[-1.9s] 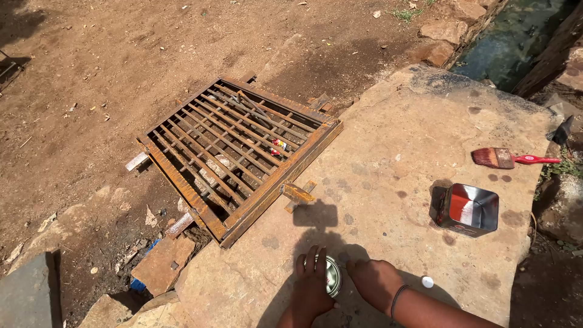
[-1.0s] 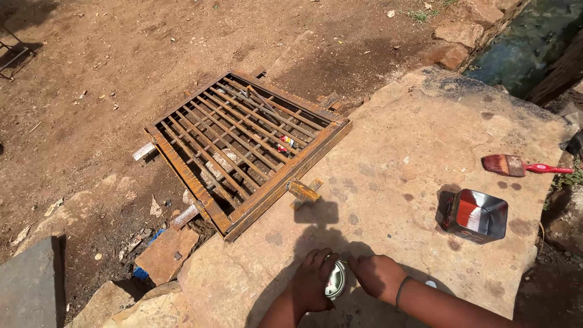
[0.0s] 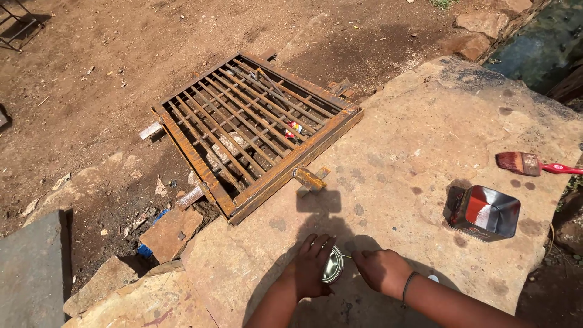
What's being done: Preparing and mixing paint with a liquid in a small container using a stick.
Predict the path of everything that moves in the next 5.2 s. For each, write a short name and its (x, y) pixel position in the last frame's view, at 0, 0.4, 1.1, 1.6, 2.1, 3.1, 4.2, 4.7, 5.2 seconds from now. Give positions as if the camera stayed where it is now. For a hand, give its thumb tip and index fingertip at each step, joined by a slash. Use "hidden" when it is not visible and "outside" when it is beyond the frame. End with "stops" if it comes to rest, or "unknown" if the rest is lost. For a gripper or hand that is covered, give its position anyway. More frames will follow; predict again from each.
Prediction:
round paint can: (330, 266) (328, 260) (326, 266) (326, 264) (324, 264) (326, 266) (318, 271) stops
round paint can lid: (332, 263) (329, 258) (326, 263) (327, 261) (325, 261) (328, 262) (319, 268) (317, 264) (321, 266)
yellow screwdriver: (349, 257) hidden hidden hidden (340, 247) (338, 251) hidden (325, 250) (325, 248)
left hand: (330, 296)/(330, 240) (342, 279)/(314, 239) (344, 293)/(306, 244) (340, 297)/(315, 238) (340, 286)/(312, 238) (336, 290)/(316, 241) (336, 291)/(297, 244) (328, 296)/(298, 239) (330, 296)/(298, 236)
right hand: (361, 270)/(359, 261) (359, 264)/(355, 255) (353, 257)/(348, 250) (348, 262)/(345, 256) (356, 262)/(355, 253) (349, 257)/(349, 253) (345, 262)/(340, 252) (349, 259)/(343, 250) (344, 254)/(342, 248)

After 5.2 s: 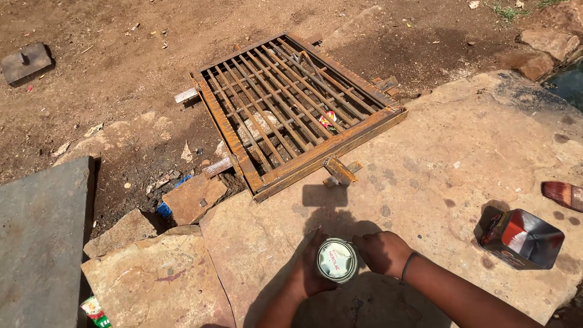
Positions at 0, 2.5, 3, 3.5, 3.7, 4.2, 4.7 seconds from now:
round paint can lid: (337, 260) (293, 312) outside (335, 309) stops
yellow screwdriver: (351, 242) outside stops
square metal tin: (526, 240) (448, 256) (421, 267) stops
left hand: (342, 291)/(319, 227) (280, 283)/(296, 296) outside (321, 324)/(321, 320) (303, 309)/(293, 300) (335, 291)/(313, 247) (342, 292)/(324, 242)
right hand: (363, 253)/(361, 246) (467, 289)/(468, 283) (482, 307)/(481, 283) outside outside outside outside

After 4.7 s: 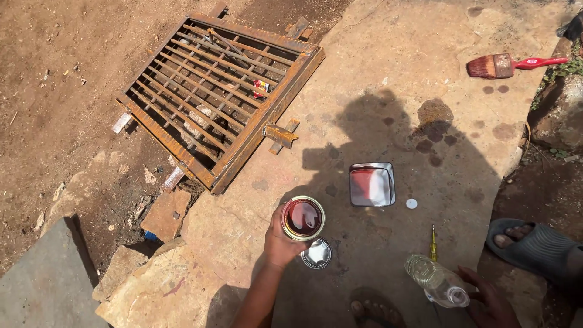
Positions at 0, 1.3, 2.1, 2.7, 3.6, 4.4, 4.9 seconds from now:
round paint can: (302, 219) (346, 205) (350, 202) (353, 201) (358, 200) stops
left hand: (314, 242)/(285, 205) (339, 236)/(328, 182) (338, 232)/(334, 177) (335, 232)/(337, 176) (334, 231)/(342, 174) stops
right hand: (466, 298)/(465, 270) (457, 313)/(454, 287) (456, 317)/(453, 290) (455, 323)/(451, 296) stops

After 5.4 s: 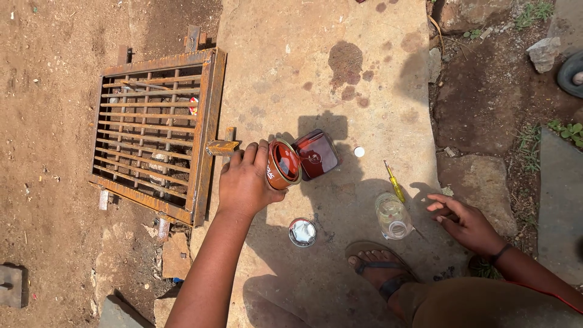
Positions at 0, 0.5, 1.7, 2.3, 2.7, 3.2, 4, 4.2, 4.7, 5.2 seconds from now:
round paint can: (283, 165) (279, 164) (292, 160) (300, 158) stops
left hand: (279, 200)/(263, 143) (278, 201)/(259, 141) (285, 193)/(276, 136) (290, 189)/(287, 133) (290, 188)/(291, 133) (289, 187)/(292, 131) (287, 185)/(294, 129) stops
right hand: (442, 219)/(430, 196) (461, 187)/(464, 183) (460, 216)/(461, 208) (468, 218)/(471, 216) (468, 219)/(468, 215) (470, 223)/(468, 217) (471, 225)/(469, 218) (471, 225)/(470, 219) (471, 227)/(468, 215) (471, 227)/(473, 223)

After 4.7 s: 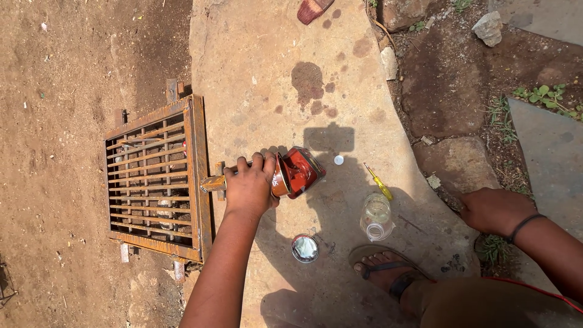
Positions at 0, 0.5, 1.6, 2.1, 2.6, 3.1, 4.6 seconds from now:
round paint can: (280, 176) (279, 177) (272, 181) (279, 182) (280, 184) (265, 183) (244, 210)
left hand: (270, 204)/(266, 154) (270, 206)/(267, 155) (282, 207)/(251, 168) (281, 211)/(256, 166) (279, 211)/(255, 165) (278, 207)/(247, 171) (247, 239)/(231, 207)
right hand: (466, 211)/(463, 199) (467, 211)/(471, 206) (480, 212)/(486, 212) (480, 212)/(487, 211) (479, 212)/(486, 210) (479, 209)/(486, 210) (362, 163)/(373, 150)

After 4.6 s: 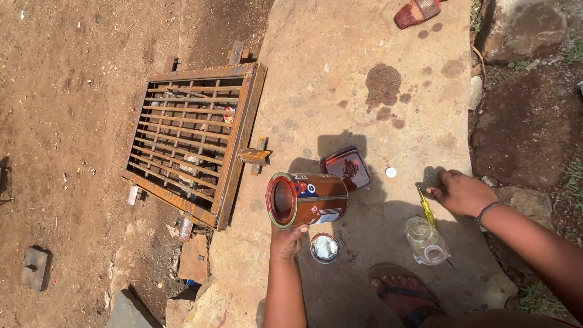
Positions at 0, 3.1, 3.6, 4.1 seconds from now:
right hand: (430, 191)/(443, 182) (562, 96)/(553, 98) outside (545, 73)/(534, 87)

